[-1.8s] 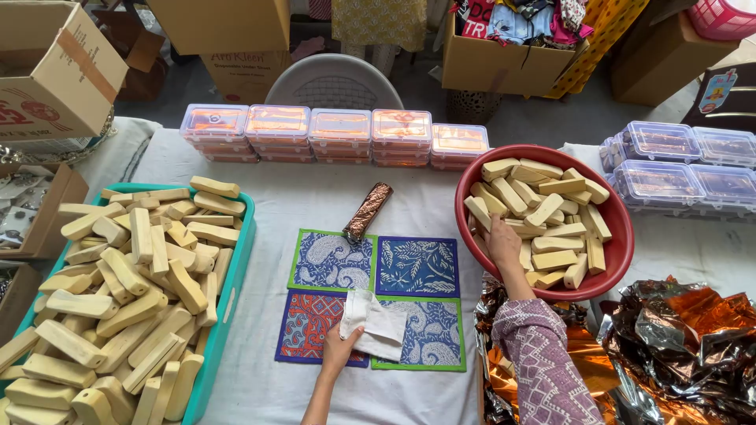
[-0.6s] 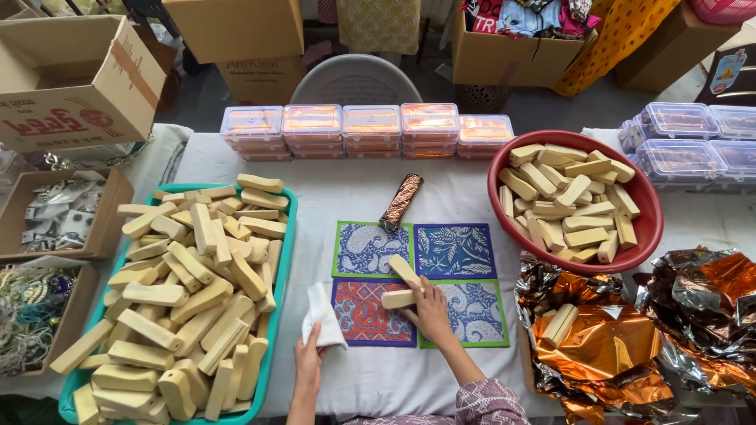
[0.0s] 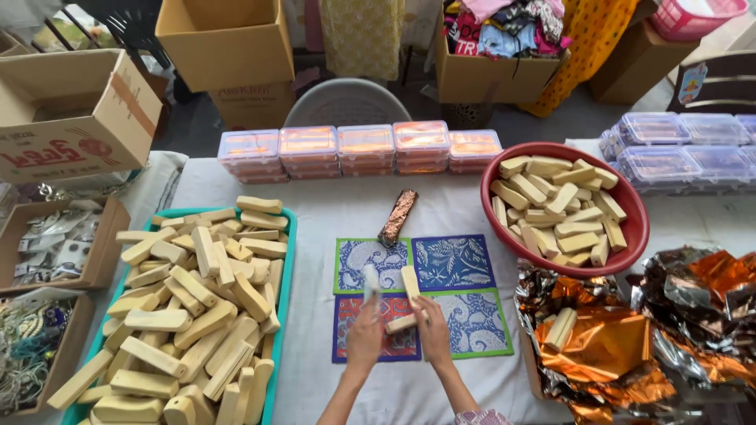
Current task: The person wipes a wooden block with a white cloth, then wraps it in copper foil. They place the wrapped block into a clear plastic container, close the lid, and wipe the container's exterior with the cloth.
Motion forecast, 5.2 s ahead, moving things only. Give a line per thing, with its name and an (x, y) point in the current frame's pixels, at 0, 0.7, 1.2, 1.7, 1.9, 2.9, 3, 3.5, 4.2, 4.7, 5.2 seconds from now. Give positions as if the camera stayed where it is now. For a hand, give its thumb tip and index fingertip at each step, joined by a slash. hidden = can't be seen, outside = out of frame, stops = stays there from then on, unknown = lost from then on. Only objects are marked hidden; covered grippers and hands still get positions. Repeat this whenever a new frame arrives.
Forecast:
white cloth: (371, 286) (464, 291) (456, 291) (433, 289) (433, 293) (437, 278) (449, 269) (434, 274) (436, 288) (424, 288) (408, 302)
pale wooden block: (402, 323) (408, 313) (380, 293) (434, 313) (437, 313) (429, 303) (426, 291) (418, 289) (388, 267) (421, 292) (387, 288)
left hand: (378, 316)/(373, 293) (398, 327)/(394, 300) (386, 304)/(375, 298) (436, 341)/(426, 308) (433, 331)/(433, 313) (424, 323)/(419, 300) (421, 316)/(414, 295) (422, 311)/(406, 291) (393, 289)/(375, 275) (426, 322)/(416, 300) (400, 301)/(364, 259)
right hand: (414, 309)/(415, 298) (488, 290)/(473, 275) (482, 285)/(461, 271) (454, 281)/(432, 279) (454, 287)/(433, 285) (458, 273)/(448, 271) (473, 263)/(455, 257) (436, 271)/(433, 258) (454, 277)/(429, 267) (432, 279)/(417, 276) (407, 287)/(401, 287)

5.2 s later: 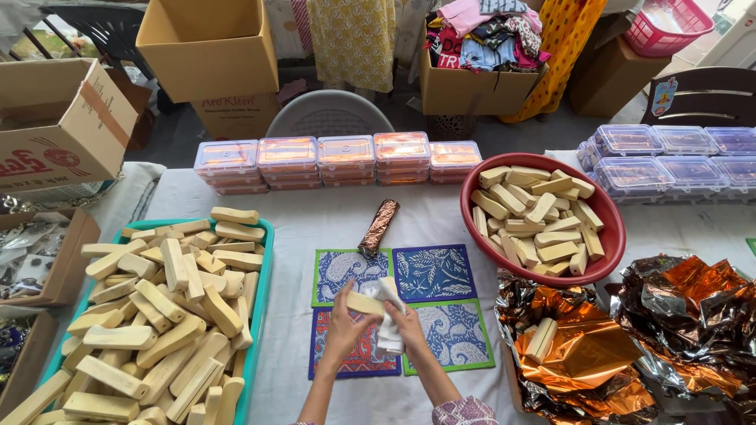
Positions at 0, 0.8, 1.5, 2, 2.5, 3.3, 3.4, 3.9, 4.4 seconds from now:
white cloth: (389, 319) (391, 313) (410, 301) (410, 309) (413, 303) (426, 295) (421, 302) (390, 313) (403, 309)
pale wooden block: (366, 305) (377, 291) (409, 315) (389, 302) (403, 305) (418, 328) (417, 333) (379, 300) (387, 321)
left hand: (379, 319)/(342, 276) (390, 319)/(351, 280) (416, 344)/(397, 303) (386, 316)/(361, 282) (407, 333)/(371, 296) (405, 346)/(400, 338) (413, 350)/(409, 336) (390, 333)/(352, 290) (384, 326)/(370, 306)
right hand: (388, 303)/(382, 303) (391, 303)/(384, 300) (416, 297)/(407, 295) (409, 298)/(406, 296) (409, 297)/(405, 294) (427, 294)/(420, 293) (427, 298)/(414, 298) (390, 310)/(386, 309) (405, 306)/(402, 315)

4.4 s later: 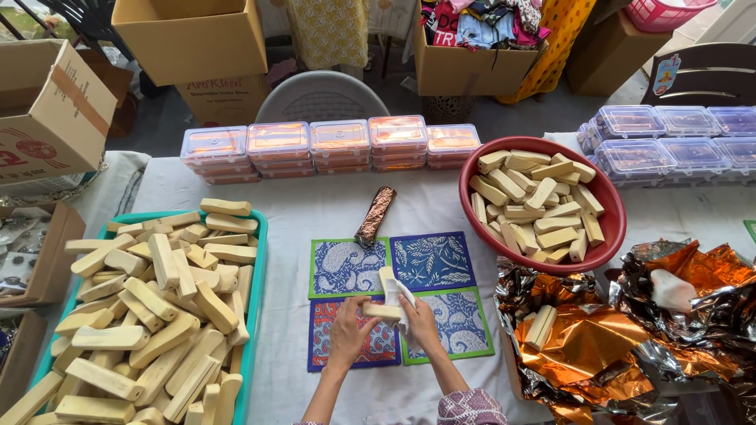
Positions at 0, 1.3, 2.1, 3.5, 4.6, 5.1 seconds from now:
white cloth: (398, 297) (414, 292) (397, 313) (424, 295) (421, 286) (390, 306)
pale wooden block: (383, 311) (378, 277) (359, 284) (355, 291) stops
pale wooden block: (387, 280) hidden (385, 285) (411, 305) (410, 313) (388, 283)
left hand: (379, 317)/(365, 297) (374, 290)/(369, 280) (396, 311)/(353, 271) (390, 313)/(391, 300) (404, 329)/(399, 319) (395, 316)/(366, 282)
right hand: (401, 295)/(397, 304) (445, 286)/(416, 274) (400, 293)/(393, 285) (430, 285)/(423, 281) (426, 284)/(414, 284) (393, 298)/(394, 288)

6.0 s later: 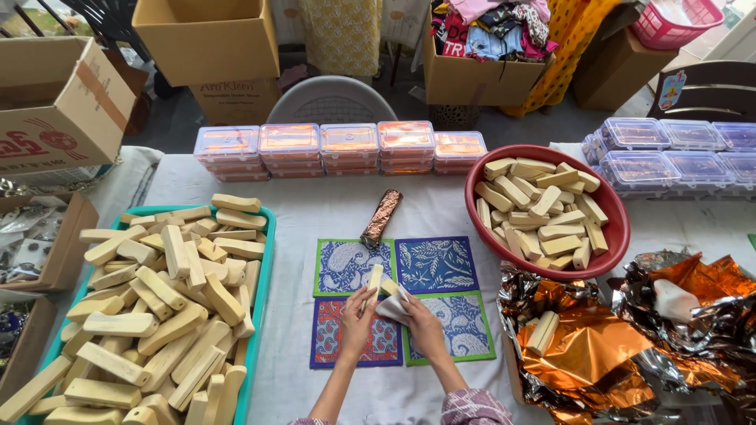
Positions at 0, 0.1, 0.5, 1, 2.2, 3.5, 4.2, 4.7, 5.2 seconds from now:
white cloth: (395, 307) (403, 304) (412, 307) (415, 299) (397, 301) (550, 304) (538, 318) stops
pale wooden block: (373, 282) (370, 282) (386, 288) (412, 316) (397, 311) (370, 304) (355, 307) (355, 309) (357, 286)
pale wooden block: (391, 287) (395, 286) (394, 289) (393, 293) (393, 293) (393, 293) (393, 293) (407, 296) (426, 274)
left hand: (374, 300)/(374, 289) (370, 301)/(371, 289) (387, 308)/(386, 293) (411, 339)/(404, 308) (406, 327)/(400, 299) (365, 313)/(362, 312) (342, 311)/(348, 315) (353, 314)/(359, 311) (356, 294)/(360, 289)
right hand: (406, 314)/(401, 296) (415, 310)/(411, 297) (429, 294)/(410, 288) (428, 293)/(405, 290) (409, 298)/(397, 295) (511, 288)/(557, 282) (407, 294)/(422, 269) (404, 317)/(399, 304) (444, 286)/(435, 272)

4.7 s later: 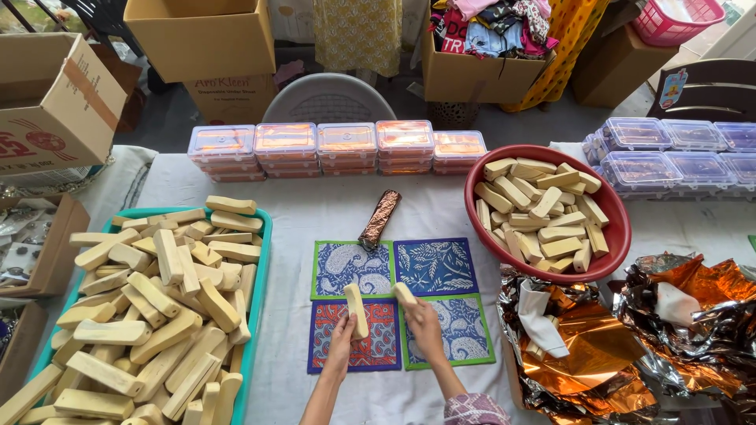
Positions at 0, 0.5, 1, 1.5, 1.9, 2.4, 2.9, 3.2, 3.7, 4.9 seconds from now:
pale wooden block: (356, 311) (357, 287) (382, 290) (379, 290) (393, 300) (388, 306) (390, 307) stops
pale wooden block: (408, 299) (428, 277) (391, 285) (389, 287) (395, 303) (390, 312) (391, 314) stops
left hand: (353, 315)/(359, 311) (356, 295)/(360, 289) (388, 299)/(382, 289) (389, 300)/(372, 290) (387, 314)/(380, 289) (381, 319)/(380, 299) (376, 322)/(380, 299) (380, 320)/(386, 298) (379, 321)/(385, 298) (393, 323)/(374, 280)
right hand: (404, 317)/(399, 304) (445, 287)/(436, 272) (398, 304)/(398, 282) (398, 305)/(396, 286) (419, 297)/(427, 278) (396, 315)/(389, 294) (408, 317)/(401, 297) (409, 317)/(405, 296) (413, 319)/(404, 298) (494, 287)/(508, 271)

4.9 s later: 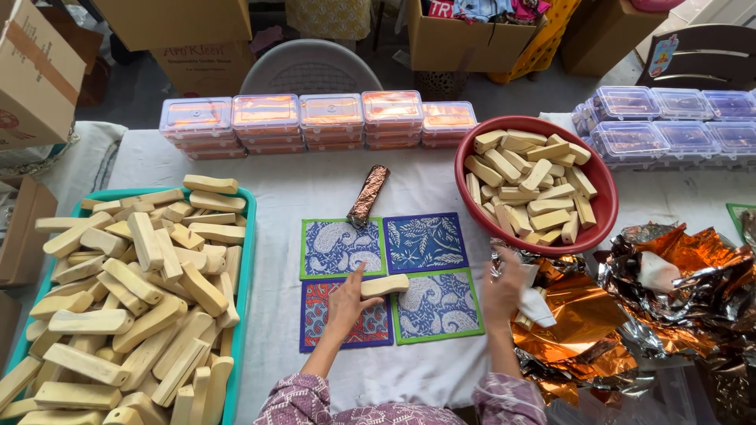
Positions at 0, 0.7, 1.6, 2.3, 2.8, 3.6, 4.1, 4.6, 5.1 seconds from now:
white cloth: (534, 301) (529, 281) (452, 266) stops
left hand: (382, 301)/(362, 259) (358, 302)/(342, 284) (353, 300)/(338, 285) (355, 306)/(345, 294) stops
right hand: (482, 263)/(497, 248) (528, 279)/(542, 266) (522, 271)/(529, 257) (527, 280)/(533, 280) (556, 269)/(558, 273) (534, 282)/(542, 275) (532, 278)/(541, 271) (540, 281)/(547, 279) (557, 275)/(565, 276)

